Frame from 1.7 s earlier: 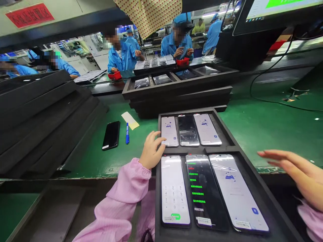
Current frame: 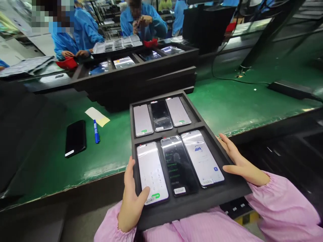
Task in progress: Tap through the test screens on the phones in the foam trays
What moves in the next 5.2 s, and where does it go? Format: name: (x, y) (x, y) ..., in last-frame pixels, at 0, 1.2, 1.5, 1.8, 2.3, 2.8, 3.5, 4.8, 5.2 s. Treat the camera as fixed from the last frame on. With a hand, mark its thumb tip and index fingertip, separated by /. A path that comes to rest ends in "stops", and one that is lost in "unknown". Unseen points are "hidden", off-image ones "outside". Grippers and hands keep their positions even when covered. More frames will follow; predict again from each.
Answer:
left hand: (145, 182)/(132, 162) (148, 198)/(155, 185) (135, 184)/(129, 175) (137, 182)/(132, 171) (128, 153)/(124, 147) (133, 141)/(127, 135) (133, 142)/(126, 135) (133, 142)/(127, 135) (134, 141)/(128, 133)
right hand: (219, 162)/(220, 135) (222, 160)/(222, 136) (226, 163)/(223, 142) (225, 163)/(218, 145) (184, 127)/(179, 124) (184, 112)/(179, 119) (179, 111)/(175, 118) (184, 109)/(182, 120) (183, 110)/(177, 114)

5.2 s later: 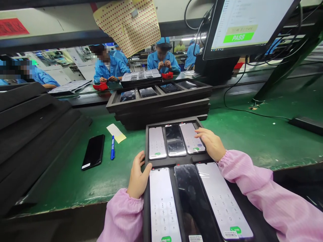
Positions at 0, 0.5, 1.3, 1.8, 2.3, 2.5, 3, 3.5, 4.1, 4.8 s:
left hand: (149, 162)/(144, 152) (154, 155)/(148, 142) (150, 171)/(140, 157) (150, 172)/(141, 157) (149, 172)/(142, 159) (149, 172)/(142, 159) (149, 172)/(143, 159) (149, 173)/(143, 160) (147, 175)/(145, 161) (146, 176)/(146, 162)
right hand: (200, 137)/(192, 139) (213, 144)/(202, 148) outside/(242, 223) (262, 238)/(242, 220) (246, 236)/(229, 217) (259, 232)/(241, 222) (257, 233)/(240, 222) (285, 238)/(250, 217) (154, 144)/(156, 152) (151, 146)/(152, 153)

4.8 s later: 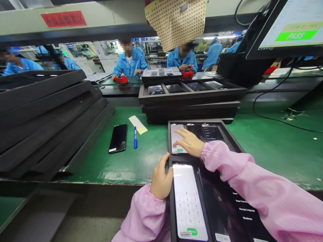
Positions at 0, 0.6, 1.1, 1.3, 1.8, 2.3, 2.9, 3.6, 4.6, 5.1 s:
right hand: (176, 140)/(174, 147) (182, 136)/(180, 145) (179, 137)/(177, 145) (182, 136)/(184, 148) (179, 138)/(181, 149) (184, 134)/(179, 141) (223, 156)/(218, 159) outside/(184, 228) (200, 234)/(187, 217) (206, 231)/(198, 232)

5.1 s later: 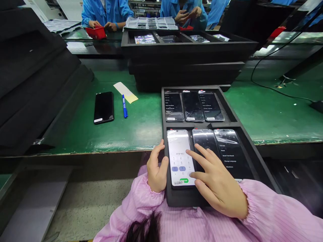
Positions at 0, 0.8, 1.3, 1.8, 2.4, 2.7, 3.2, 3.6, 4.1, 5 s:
left hand: (165, 157)/(164, 146) (165, 157)/(164, 147) (164, 161)/(159, 153) (170, 163)/(171, 157) (167, 166)/(173, 162) (167, 166)/(173, 163) (167, 168)/(174, 163) stops
right hand: (197, 180)/(188, 181) (187, 186)/(178, 180) unknown

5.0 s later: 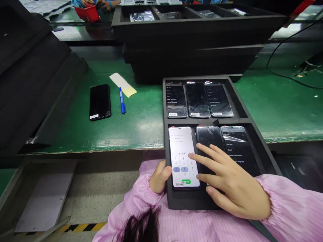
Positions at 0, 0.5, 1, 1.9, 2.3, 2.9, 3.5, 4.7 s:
right hand: (207, 185)/(197, 181) (200, 191)/(188, 183) (207, 171)/(196, 167) (204, 161)/(192, 155) (205, 163)/(193, 156) (191, 190)/(179, 181) (191, 190)/(178, 178) (198, 184)/(190, 179)

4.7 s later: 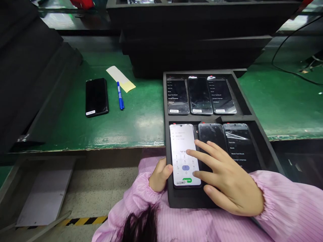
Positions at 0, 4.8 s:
black foam tray with four phones: (194, 3) (208, 114)
left hand: (172, 164)/(181, 159) (168, 112)/(169, 105)

